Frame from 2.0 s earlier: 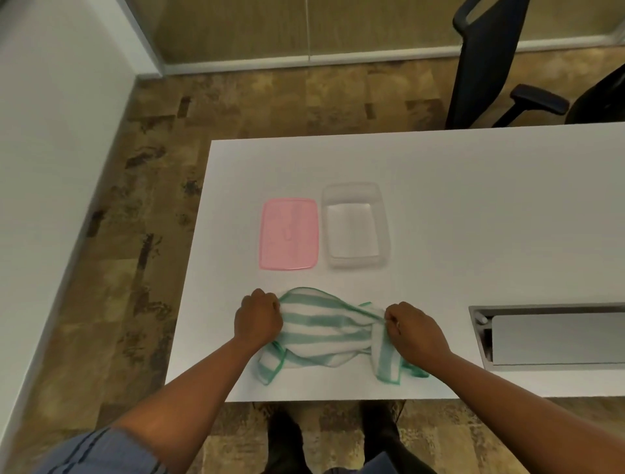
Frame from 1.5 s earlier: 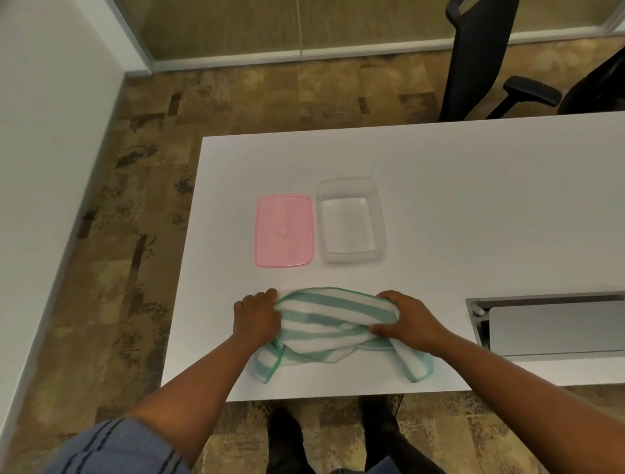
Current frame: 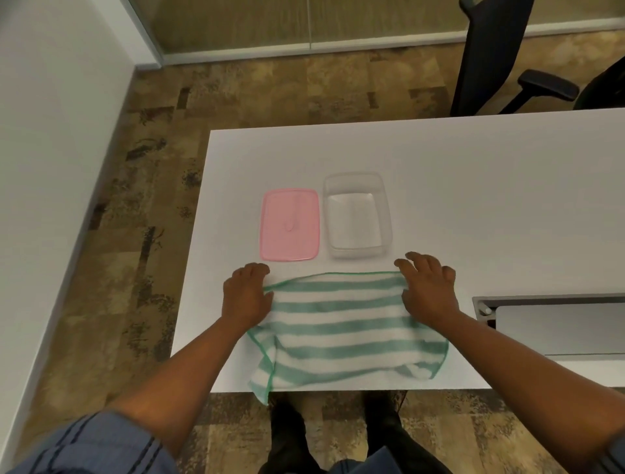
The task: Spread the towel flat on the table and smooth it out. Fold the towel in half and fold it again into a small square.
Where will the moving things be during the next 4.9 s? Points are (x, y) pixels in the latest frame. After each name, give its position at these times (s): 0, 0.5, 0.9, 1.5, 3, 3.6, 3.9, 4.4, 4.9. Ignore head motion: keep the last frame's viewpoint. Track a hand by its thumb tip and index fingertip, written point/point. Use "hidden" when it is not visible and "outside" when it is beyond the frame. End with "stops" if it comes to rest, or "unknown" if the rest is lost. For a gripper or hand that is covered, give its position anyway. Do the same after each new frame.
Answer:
left hand: (271, 296)/(265, 278) (293, 381)/(286, 327) (277, 383)/(276, 321) (264, 365)/(267, 353) (253, 356)/(238, 356) (270, 349)/(249, 323) (298, 374)/(287, 317) (305, 371)/(284, 303) (254, 281)/(255, 253)
right hand: (415, 297)/(400, 270) (407, 367)/(403, 327) (423, 352)/(454, 327) (427, 324)/(418, 334) (425, 358)/(420, 352) (426, 332)/(445, 306) (399, 343)/(406, 309) (390, 328)/(399, 292) (414, 278)/(413, 249)

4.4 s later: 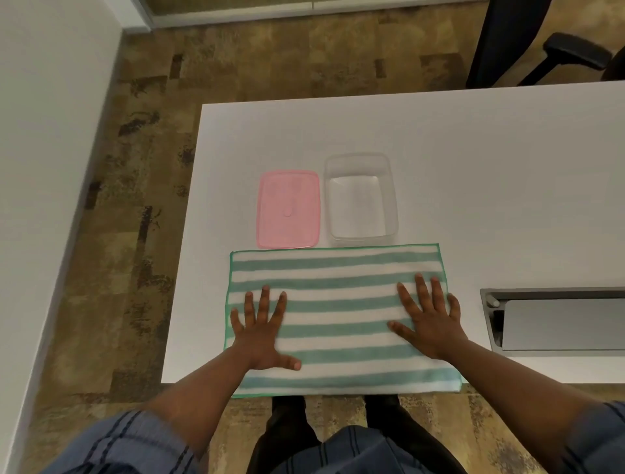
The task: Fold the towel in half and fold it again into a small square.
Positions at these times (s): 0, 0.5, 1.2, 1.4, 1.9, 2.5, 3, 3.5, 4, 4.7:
left hand: (303, 365)/(282, 294) (251, 271)/(251, 241) (240, 291)/(243, 286) (237, 295)/(242, 294) (227, 271)/(235, 268) (229, 358)/(234, 342) (225, 358)/(229, 346) (231, 371)/(232, 361) (277, 335)/(272, 314) (301, 333)/(285, 291)
right hand: (392, 322)/(403, 284) (420, 269)/(419, 238) (420, 287)/(424, 275) (422, 281)/(419, 273) (454, 260)/(445, 258) (441, 355)/(445, 345) (443, 360)/(449, 354) (451, 368)/(445, 359) (418, 332)/(420, 309) (402, 313)/(413, 281)

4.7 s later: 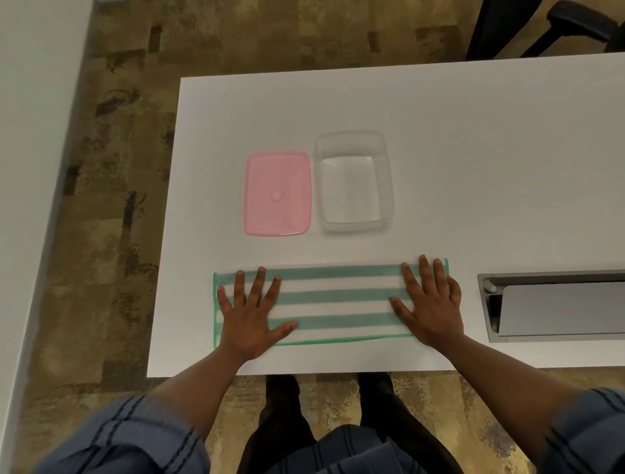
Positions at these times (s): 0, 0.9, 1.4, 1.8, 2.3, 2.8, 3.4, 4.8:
green and white striped towel: (332, 303) (333, 302) (334, 302) (332, 304) (355, 303) (374, 298) (396, 300) (337, 297)
left hand: (292, 323)/(275, 280) (278, 313)/(268, 278) (246, 293)/(228, 272) (232, 283)/(212, 289) (286, 279)/(276, 263) (353, 256)/(349, 248) (379, 266)/(359, 260) (325, 313)/(323, 274)
right hand: (397, 300)/(409, 267) (406, 292)/(417, 262) (396, 284)/(410, 261) (330, 293)/(330, 272) (326, 283)/(326, 291) (383, 297)/(368, 286) (447, 293)/(438, 286) (355, 299)/(372, 265)

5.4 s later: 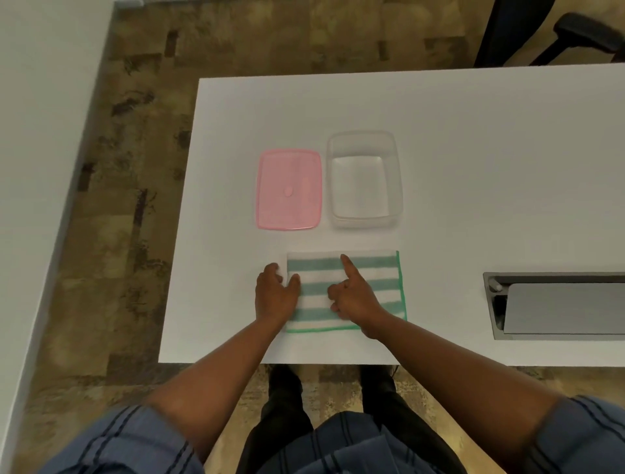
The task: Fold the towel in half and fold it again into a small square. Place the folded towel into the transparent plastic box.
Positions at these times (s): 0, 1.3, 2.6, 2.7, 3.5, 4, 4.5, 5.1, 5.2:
green and white striped towel: (345, 291) (369, 292) (382, 287) (381, 287) (387, 287) (380, 290) (369, 273) (369, 163) (368, 167)
left hand: (297, 275)/(278, 265) (360, 283)/(369, 272) (394, 301)/(389, 265) (389, 303)/(386, 262) (383, 283)/(376, 248) (378, 270)/(364, 272) (368, 259)/(370, 248) (367, 144)/(344, 125) (367, 148)/(344, 122)
right hand: (329, 291)/(344, 256) (380, 266)/(376, 271) (397, 268)/(404, 247) (382, 277)/(388, 249) (392, 277)/(401, 251) (385, 276)/(403, 267) (386, 252)/(385, 245) (389, 144)/(393, 143) (388, 150)/(392, 151)

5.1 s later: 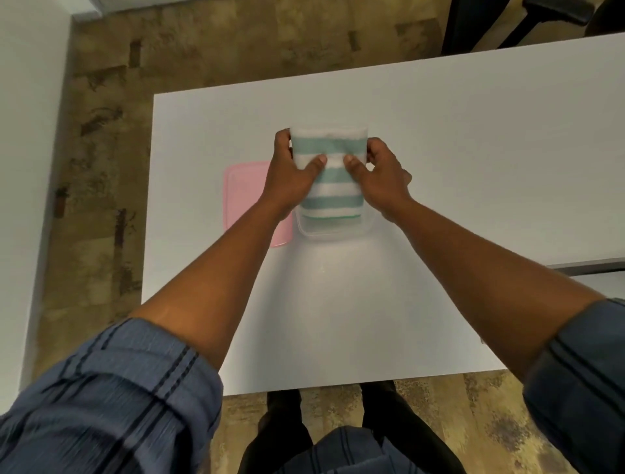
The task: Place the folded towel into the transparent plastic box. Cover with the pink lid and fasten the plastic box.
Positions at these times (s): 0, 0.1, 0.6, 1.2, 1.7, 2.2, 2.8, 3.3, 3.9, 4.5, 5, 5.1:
green and white striped towel: (330, 176) (331, 179) (330, 191) (326, 191) (322, 192) (321, 188) (321, 188) (321, 188) hidden hidden hidden hidden
pink plastic lid: (256, 203) (256, 203) (256, 203) (256, 203) (256, 203) (259, 206) (261, 165) (297, 156) (331, 177) (330, 181) (329, 185) (328, 187)
left hand: (325, 156)/(300, 136) (327, 160)/(300, 133) (322, 181)/(300, 154) (329, 211)/(328, 181) (283, 196)/(282, 187) (298, 226)/(284, 230) (282, 186)/(271, 197) (274, 170)/(267, 178) (294, 199)/(294, 212) (292, 199)/(296, 209) (295, 205)/(296, 202) (296, 208)/(294, 202)
right hand: (349, 153)/(354, 150) (350, 159)/(356, 158) (340, 187)/(359, 160) (333, 210)/(338, 181) (327, 198)/(327, 192) (319, 212)/(319, 218) (314, 203)/(315, 201) (322, 164)/(316, 168) (357, 168)/(367, 163) (358, 173)/(365, 166) (361, 181)/(370, 167) (361, 183)/(370, 167)

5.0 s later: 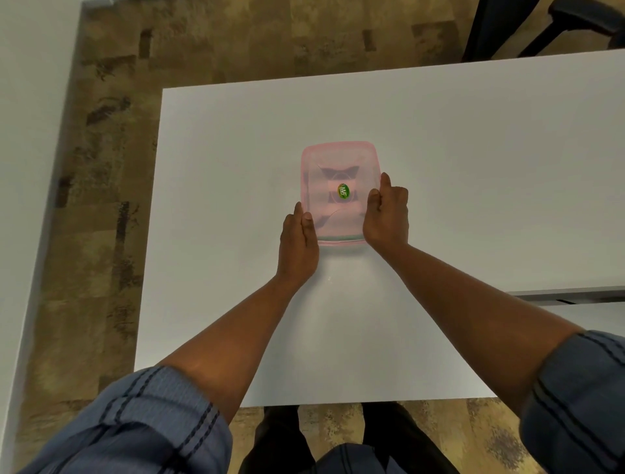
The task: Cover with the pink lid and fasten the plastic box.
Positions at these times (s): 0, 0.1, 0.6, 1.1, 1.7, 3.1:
pink plastic lid: (341, 193) (340, 194) (341, 196) (343, 193) (344, 194) (202, 192)
transparent plastic box: (342, 197) (341, 199) (342, 201) (344, 199) (345, 201) (196, 200)
left hand: (305, 215)/(306, 210) (306, 217)/(304, 210) (303, 179)/(294, 179) (304, 150)/(309, 158) (302, 147)/(310, 165) (162, 193)/(179, 191)
right hand: (376, 192)/(385, 177) (376, 194)/(385, 178) (378, 179)/(386, 173) (375, 147)/(375, 159) (373, 140)/(373, 153) (227, 198)/(221, 183)

